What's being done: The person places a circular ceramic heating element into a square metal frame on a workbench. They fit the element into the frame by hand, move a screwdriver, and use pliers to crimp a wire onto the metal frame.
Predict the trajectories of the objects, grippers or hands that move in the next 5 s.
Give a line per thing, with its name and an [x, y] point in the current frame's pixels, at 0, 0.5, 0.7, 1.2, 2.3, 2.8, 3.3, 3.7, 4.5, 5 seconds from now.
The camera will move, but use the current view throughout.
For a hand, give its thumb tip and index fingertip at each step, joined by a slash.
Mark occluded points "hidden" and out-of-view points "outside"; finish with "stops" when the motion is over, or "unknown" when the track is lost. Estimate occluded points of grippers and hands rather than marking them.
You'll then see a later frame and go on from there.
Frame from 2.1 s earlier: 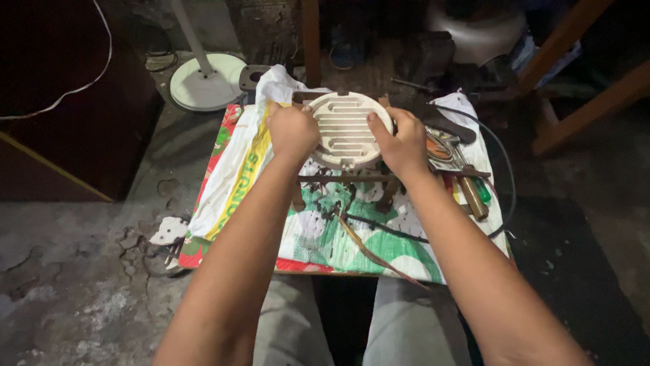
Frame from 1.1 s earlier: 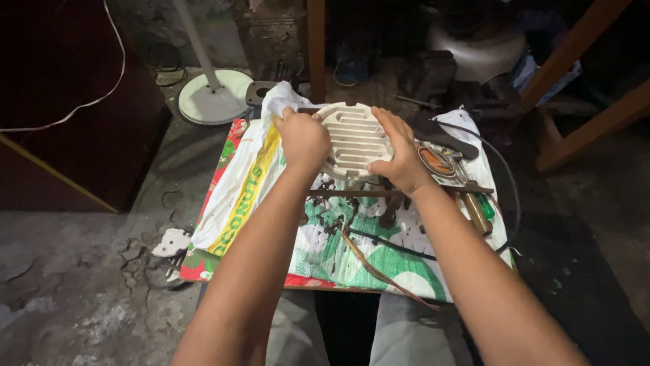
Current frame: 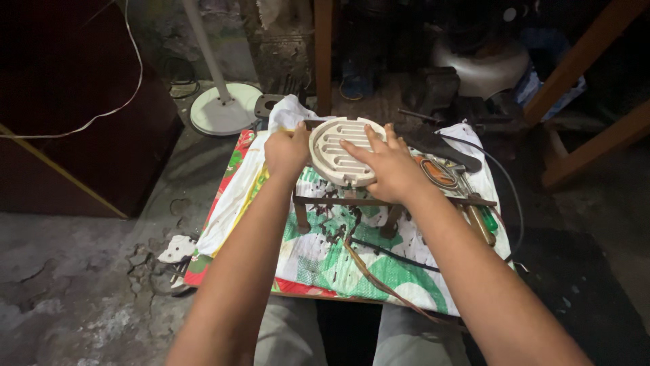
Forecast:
left hand: [303, 125]/[298, 138] [323, 133]/[312, 131] [316, 131]/[313, 130] [313, 132]/[311, 132] [317, 133]/[311, 132] [318, 131]/[312, 133] [316, 133]/[313, 128] [316, 135]/[313, 130] [303, 125]/[301, 122] [308, 126]/[307, 131]
right hand: [374, 186]/[340, 143] [368, 189]/[340, 149] [369, 189]/[338, 149] [370, 188]/[337, 149] [360, 188]/[339, 146] [362, 186]/[339, 146] [365, 185]/[339, 147] [364, 187]/[338, 147] [361, 188]/[337, 147] [367, 183]/[338, 145]

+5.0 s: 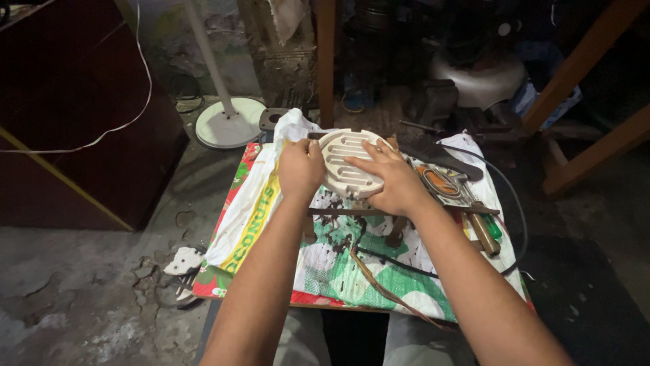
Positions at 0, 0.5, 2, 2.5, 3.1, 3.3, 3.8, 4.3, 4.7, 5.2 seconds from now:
round white grooved ceramic plate: [355, 163] [356, 163] [389, 126] [359, 147] [356, 156] [359, 156] [350, 155] [350, 154] [352, 153] [356, 150]
left hand: [315, 141]/[314, 145] [320, 143]/[317, 150] [322, 135]/[318, 149] [317, 141]/[318, 153] [317, 132]/[320, 159] [323, 135]/[321, 157] [322, 145]/[324, 155] [323, 143]/[322, 154] [327, 141]/[321, 158] [322, 133]/[323, 153]
right hand: [374, 197]/[345, 159] [377, 192]/[346, 163] [395, 153]/[407, 132] [372, 177]/[357, 151] [374, 181]/[354, 154] [373, 181]/[353, 154] [372, 189]/[349, 157] [362, 191]/[360, 145] [381, 183]/[354, 150] [371, 175]/[359, 146]

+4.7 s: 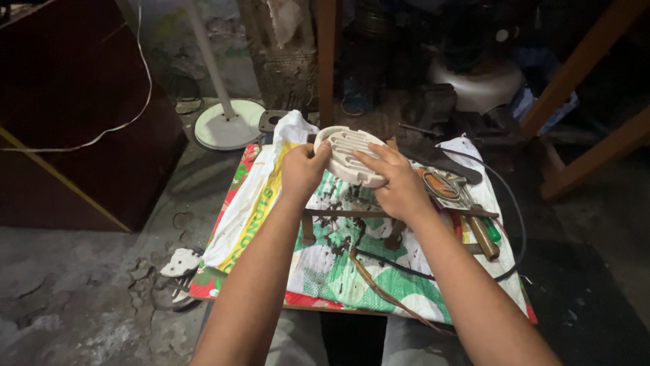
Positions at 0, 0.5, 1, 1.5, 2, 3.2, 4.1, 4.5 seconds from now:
round white grooved ceramic plate: [352, 156] [356, 152] [361, 147] [398, 128] [362, 146] stops
left hand: [328, 143]/[321, 160] [323, 135]/[323, 155] [314, 134]/[321, 149] [331, 162]/[323, 159] [337, 159]/[326, 156] [329, 152]/[333, 131] [321, 163]/[317, 154] [325, 161]/[321, 153]
right hand: [381, 186]/[355, 152] [372, 177]/[360, 148] [376, 166]/[385, 147] [413, 150]/[425, 139] [381, 167]/[388, 149] [385, 168]/[422, 133] [380, 151]/[386, 135] [384, 154]/[397, 133]

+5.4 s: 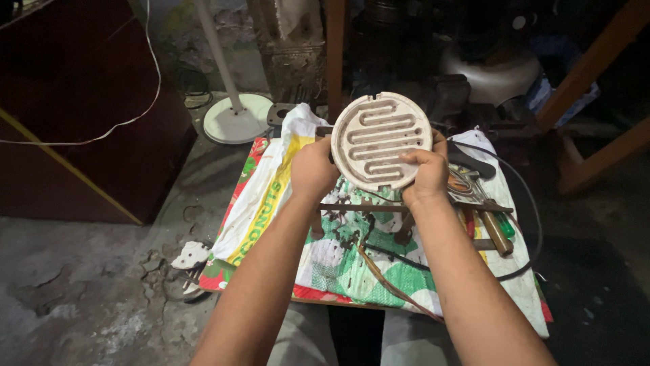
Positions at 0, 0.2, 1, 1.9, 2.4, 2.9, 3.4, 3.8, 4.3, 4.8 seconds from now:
orange packet with heating coil: [458, 181] [458, 181] [458, 181] [458, 181] [458, 181] [458, 181] [458, 181] [458, 181] [456, 178] [526, 132]
left hand: [346, 157]/[341, 144] [346, 158]/[341, 145] [340, 154]/[340, 143] [345, 150]/[332, 155] [346, 157]/[334, 160] [349, 167]/[338, 165] stops
right hand: [409, 157]/[422, 127] [409, 156]/[422, 127] [395, 145]/[408, 122] [592, 308]/[598, 303] [541, 196]/[551, 179] [391, 181]/[383, 175] [461, 258]/[445, 246] [428, 221]/[431, 209] [455, 205]/[448, 176] [549, 139]/[553, 132]

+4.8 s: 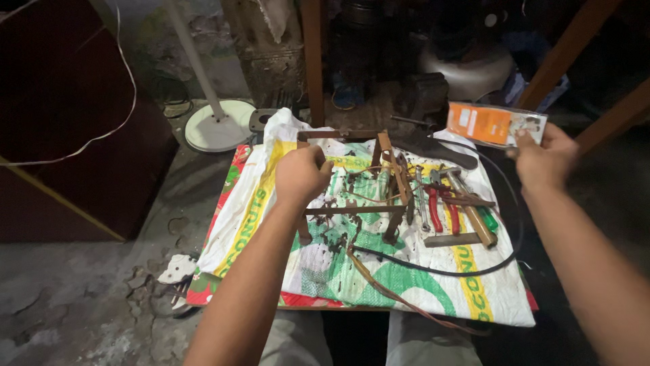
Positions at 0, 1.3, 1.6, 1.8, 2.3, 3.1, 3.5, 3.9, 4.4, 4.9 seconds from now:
rusty square metal frame: [350, 175] [348, 175] [360, 142] [357, 140] [337, 147] [344, 146] [320, 165] [332, 165] [337, 147] [338, 157]
orange packet with heating coil: [496, 124] [457, 169] [457, 169] [457, 169] [457, 169] [456, 164] [503, 124] [490, 149] [467, 174] [469, 173]
left hand: [330, 164]/[320, 166] [307, 164]/[299, 164] [316, 112]/[307, 114] [316, 105]/[308, 107] [330, 102]/[322, 88] [319, 101]/[315, 123] [282, 141]/[270, 146] [293, 131]/[292, 138] [314, 100]/[310, 115] [302, 123]/[299, 140]
right hand: [520, 130]/[524, 123] [388, 170]/[394, 168] [410, 145]/[404, 144] [415, 143]/[404, 142] [437, 212]/[437, 183] [445, 183]/[465, 175] [523, 142]/[533, 129] [513, 168]/[504, 155] [495, 184]/[489, 174] [498, 186]/[492, 178]

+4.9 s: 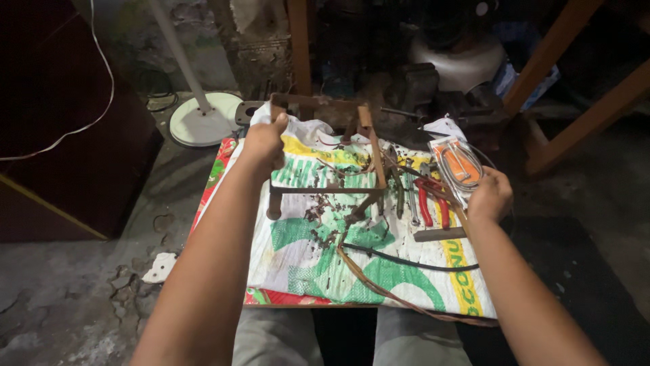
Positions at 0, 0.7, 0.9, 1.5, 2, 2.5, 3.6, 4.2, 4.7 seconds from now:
rusty square metal frame: [325, 150] [318, 157] [319, 156] [318, 160] [321, 158] [320, 157] stops
orange packet with heating coil: [458, 165] [468, 163] [462, 163] [451, 140] [420, 163] stops
brown electrical cord: [432, 314] [432, 314] [432, 314] [432, 314] [432, 314] [445, 312] [436, 314] [428, 311] [430, 316]
left hand: [287, 115]/[284, 134] [277, 157]/[263, 147] [278, 157]/[265, 148] [280, 158]/[265, 147] [281, 159]/[268, 149] [280, 159]/[267, 150] [277, 158]/[267, 150] [275, 158]/[268, 152] [275, 163]/[267, 155]
right hand: [487, 177]/[482, 169] [485, 172]/[491, 164] [486, 174]/[490, 164] [476, 152]/[474, 137] [463, 198]/[462, 176] [457, 200]/[465, 178] [375, 129]/[376, 107] [358, 146]/[351, 141] [360, 159]/[354, 153]

